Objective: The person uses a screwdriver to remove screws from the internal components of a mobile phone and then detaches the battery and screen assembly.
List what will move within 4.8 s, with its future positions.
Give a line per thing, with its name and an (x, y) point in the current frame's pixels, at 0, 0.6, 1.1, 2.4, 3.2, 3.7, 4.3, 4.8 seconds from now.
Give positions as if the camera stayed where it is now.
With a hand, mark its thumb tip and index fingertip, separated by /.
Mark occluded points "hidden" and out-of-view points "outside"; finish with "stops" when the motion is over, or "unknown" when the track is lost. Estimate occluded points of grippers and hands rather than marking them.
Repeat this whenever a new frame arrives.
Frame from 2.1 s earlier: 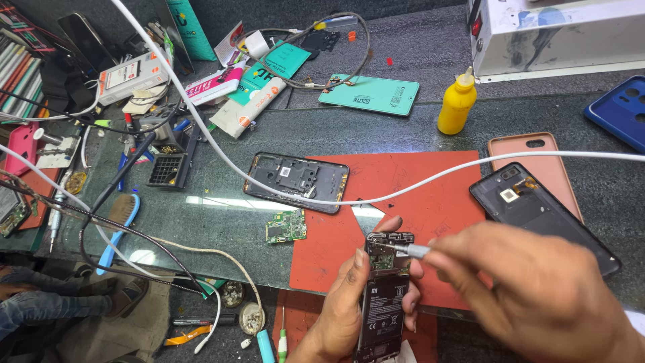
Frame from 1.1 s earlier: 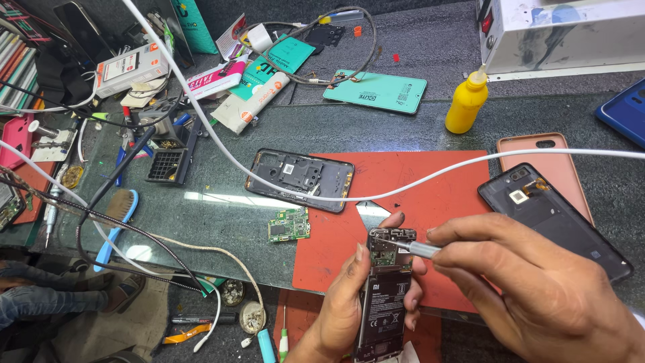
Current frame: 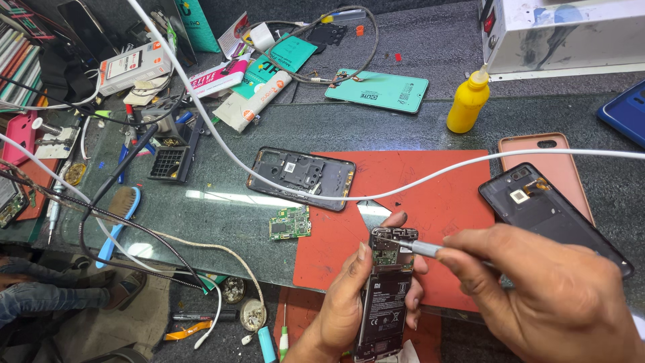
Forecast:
opened phone with exposed battery: (386, 295) (386, 295) (385, 293) (385, 285) (386, 295) (380, 284) (375, 281) (371, 289)
silver precision screwdriver: (437, 252) (434, 256) (435, 251) (445, 250) (464, 247) (500, 226) (505, 222) (451, 236)
left hand: (356, 241)/(397, 215) (359, 243)/(396, 215) (356, 242)/(398, 217) (357, 252)/(397, 217) (346, 244)/(404, 215) (345, 242)/(399, 221) (343, 244)/(393, 221) (340, 239)/(392, 212)
right hand: (450, 267)/(448, 240) (437, 273)/(435, 249) (436, 275)/(443, 241) (461, 278)/(451, 247) (450, 255)/(458, 223) (500, 239)/(499, 239) (513, 244)/(520, 241) (450, 241)/(461, 220)

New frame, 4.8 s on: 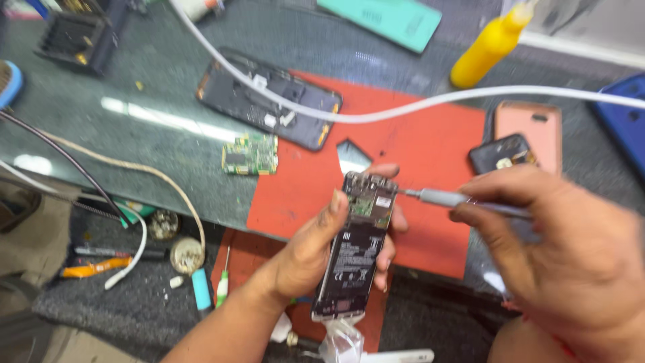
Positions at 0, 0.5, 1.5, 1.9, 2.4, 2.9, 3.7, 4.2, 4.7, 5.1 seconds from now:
opened phone with exposed battery: (356, 249) (354, 249) (357, 247) (361, 246) (358, 246) (358, 248) (363, 254) (362, 271) stops
silver precision screwdriver: (464, 203) (467, 203) (478, 201) (481, 199) (470, 193) (466, 194) (486, 196) (469, 194) (460, 200) (468, 204)
left hand: (333, 189)/(389, 167) (331, 191)/(391, 169) (333, 179)/(391, 164) (340, 176)/(407, 220) (330, 175)/(412, 211) (328, 180)/(399, 188) (366, 204)/(368, 195) (370, 206)/(374, 193) (376, 209)/(379, 192) (376, 208)/(379, 203)
right hand: (460, 207)/(482, 186) (457, 213)/(473, 185) (477, 207)/(495, 193) (476, 205)/(493, 195) (465, 200)/(477, 189) (462, 200)/(474, 189) (489, 188)/(497, 184) (479, 190)/(486, 184) (467, 195)/(473, 184) (475, 199)/(483, 186)

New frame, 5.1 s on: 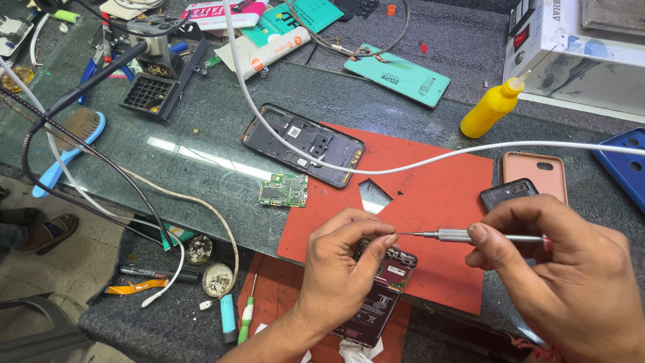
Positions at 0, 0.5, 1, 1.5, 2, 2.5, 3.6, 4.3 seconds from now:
opened phone with exposed battery: (377, 292) (376, 293) (378, 295) (378, 292) (401, 264) (418, 253) stops
silver precision screwdriver: (474, 237) (470, 238) (473, 242) (504, 236) (552, 233) (531, 217) (512, 216) (500, 218)
left hand: (391, 238)/(394, 233) (392, 240)/(396, 236) (393, 246)/(401, 238) (392, 230)/(387, 210) (439, 187)/(441, 177) (440, 270)/(407, 199) (436, 278)/(402, 213) (433, 278)/(403, 210)
right hand: (479, 233)/(486, 222) (474, 237)/(479, 225) (475, 241)/(480, 232) (516, 234)/(521, 226) (560, 231)/(564, 221) (521, 217)/(527, 199) (501, 216)/(517, 203) (485, 224)/(495, 213)

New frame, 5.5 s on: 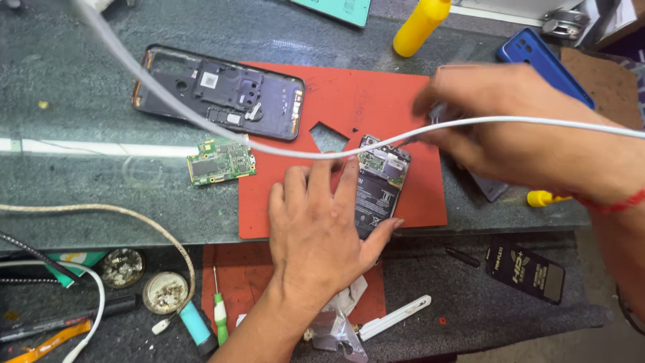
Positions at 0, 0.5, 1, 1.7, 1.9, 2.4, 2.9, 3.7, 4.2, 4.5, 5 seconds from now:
opened phone with exposed battery: (375, 194) (379, 191) (389, 200) (381, 200) (397, 192) (409, 185) (445, 196) (423, 195) (364, 200) (331, 199) (335, 193)
silver precision screwdriver: (437, 114) (448, 114) (502, 155) (455, 226) (478, 218) (519, 214) (510, 237) (548, 197) (518, 202) (482, 199) (468, 176)
left hand: (392, 225)/(349, 159) (396, 223)/(355, 156) (402, 241)/(363, 166) (380, 206)/(356, 158) (372, 198)/(330, 143) (377, 200)/(338, 164) (448, 247)/(445, 234) (398, 239)/(406, 162) (347, 241)/(344, 165) (375, 230)/(359, 174) (381, 225)/(370, 179)
right hand: (433, 139)/(425, 115) (434, 135)/(441, 106) (483, 149)/(526, 123) (426, 229)/(432, 189) (440, 225)/(439, 190) (533, 192)/(542, 179) (557, 226)/(581, 228) (511, 199)/(618, 192) (480, 203)/(586, 186) (440, 205)/(529, 183) (444, 184)/(527, 165)

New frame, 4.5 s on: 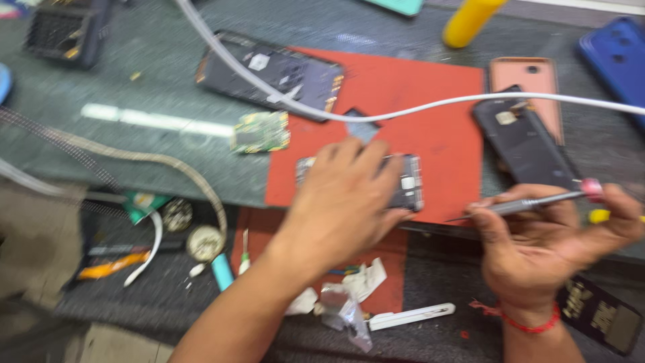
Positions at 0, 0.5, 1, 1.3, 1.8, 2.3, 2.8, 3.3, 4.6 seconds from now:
opened phone with exposed battery: (360, 184) (365, 179) (364, 180) (366, 176) (369, 172) (367, 176) (363, 181) (366, 178) (381, 179)
silver precision screwdriver: (524, 205) (511, 179) (491, 140) (486, 139) (481, 140) (486, 140) (459, 130) (464, 133) (461, 145)
left hand: (402, 221)/(392, 164) (409, 217)/(402, 170) (409, 218)/(401, 172) (410, 218)/(403, 170) (413, 215)/(405, 168) (412, 216)/(404, 171) (406, 220)/(399, 176) (408, 218)/(400, 173) (416, 220)/(409, 175)
right hand: (477, 207)/(583, 193) (484, 186)/(580, 171) (465, 147)/(546, 127) (457, 148)/(540, 122) (454, 153)/(531, 134) (486, 134)/(537, 71) (448, 150)/(435, 133) (478, 152)/(481, 139) (453, 164)/(454, 151)

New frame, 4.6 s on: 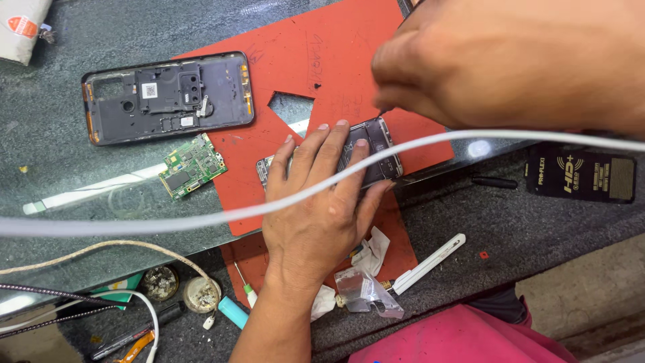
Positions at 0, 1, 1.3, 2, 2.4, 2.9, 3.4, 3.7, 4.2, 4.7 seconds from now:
silver precision screwdriver: (398, 91) (415, 76) (431, 92) (425, 94) (427, 93) (410, 116) (405, 117) (401, 112) stops
right hand: (399, 116)/(394, 100) (406, 104)/(409, 81) (411, 135)/(419, 107) (408, 132)/(414, 104) (409, 129)/(416, 103) (401, 130)/(407, 105) (405, 131)/(382, 114) (410, 122)/(418, 104) (421, 128)/(452, 107) (401, 145)/(377, 119)

